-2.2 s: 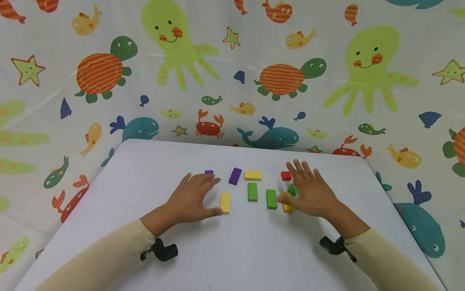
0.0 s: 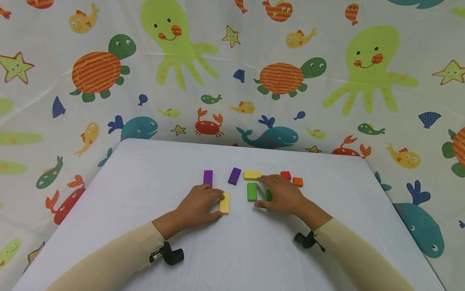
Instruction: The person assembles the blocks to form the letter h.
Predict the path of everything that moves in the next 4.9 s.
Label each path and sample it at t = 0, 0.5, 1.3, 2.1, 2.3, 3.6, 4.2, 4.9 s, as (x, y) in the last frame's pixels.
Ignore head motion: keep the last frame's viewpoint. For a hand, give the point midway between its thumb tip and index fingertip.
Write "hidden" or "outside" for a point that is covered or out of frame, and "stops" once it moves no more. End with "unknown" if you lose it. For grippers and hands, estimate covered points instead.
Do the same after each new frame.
pale yellow rectangular block: (225, 204) (227, 210) (228, 223) (228, 234) stops
green rectangular block: (252, 192) (252, 192) (252, 192) (252, 192) (252, 192) (248, 194) (240, 198) (235, 204)
left hand: (219, 208) (221, 215) (222, 229) (221, 240) stops
right hand: (252, 193) (250, 194) (249, 195) (249, 196) (249, 196) (245, 197) (237, 202) (232, 208)

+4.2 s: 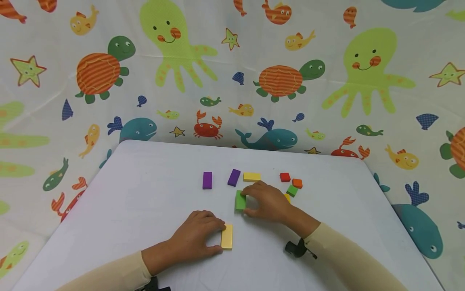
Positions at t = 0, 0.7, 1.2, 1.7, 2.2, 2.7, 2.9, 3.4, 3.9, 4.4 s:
green rectangular block: (240, 200) (235, 207) (232, 210) (230, 212) stops
right hand: (238, 205) (232, 211) (229, 213) (228, 216) (227, 217) (227, 217) (228, 213) (226, 198) (221, 188) (227, 181)

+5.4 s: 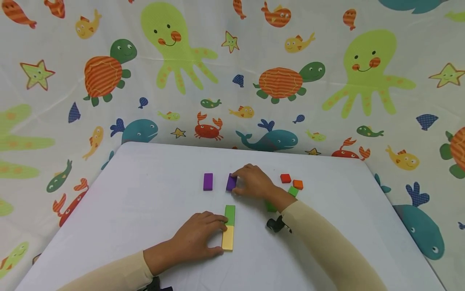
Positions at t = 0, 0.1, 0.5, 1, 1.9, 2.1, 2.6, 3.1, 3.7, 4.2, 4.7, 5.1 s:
dark purple rectangular block: (232, 183) (231, 184) (232, 189) (232, 194) (231, 197) stops
right hand: (228, 185) (227, 186) (228, 192) (228, 197) (228, 201) (227, 201) (228, 199) (224, 188) (216, 181) (209, 181) (205, 183) (204, 184)

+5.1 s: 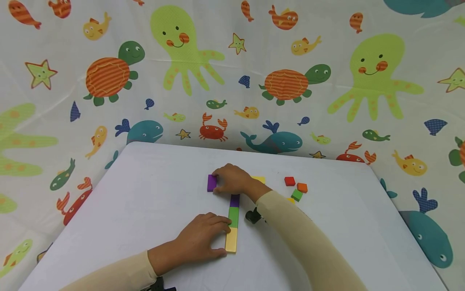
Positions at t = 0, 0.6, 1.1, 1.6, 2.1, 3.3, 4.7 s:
purple rectangular block: (212, 183) (220, 178) (233, 178) (237, 182) stops
right hand: (209, 185) (216, 180) (230, 180) (235, 184) (234, 184) (239, 185) (269, 202)

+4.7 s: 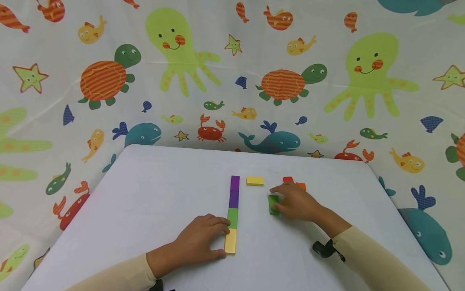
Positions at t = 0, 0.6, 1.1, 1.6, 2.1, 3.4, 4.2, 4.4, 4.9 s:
green rectangular block: (274, 205) (274, 205) (274, 206) (272, 213) (270, 222) (269, 238) stops
right hand: (267, 202) (271, 210) (271, 210) (270, 217) (269, 226) (268, 243) (268, 247) (267, 248) (271, 238)

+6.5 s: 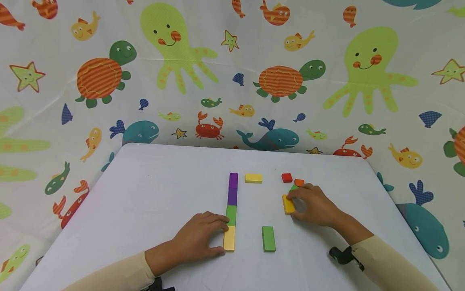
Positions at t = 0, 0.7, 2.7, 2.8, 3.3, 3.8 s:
golden yellow rectangular block: (288, 204) (277, 204) (266, 214) stops
right hand: (285, 209) (274, 209) (263, 218) (263, 218) (264, 220) (264, 223)

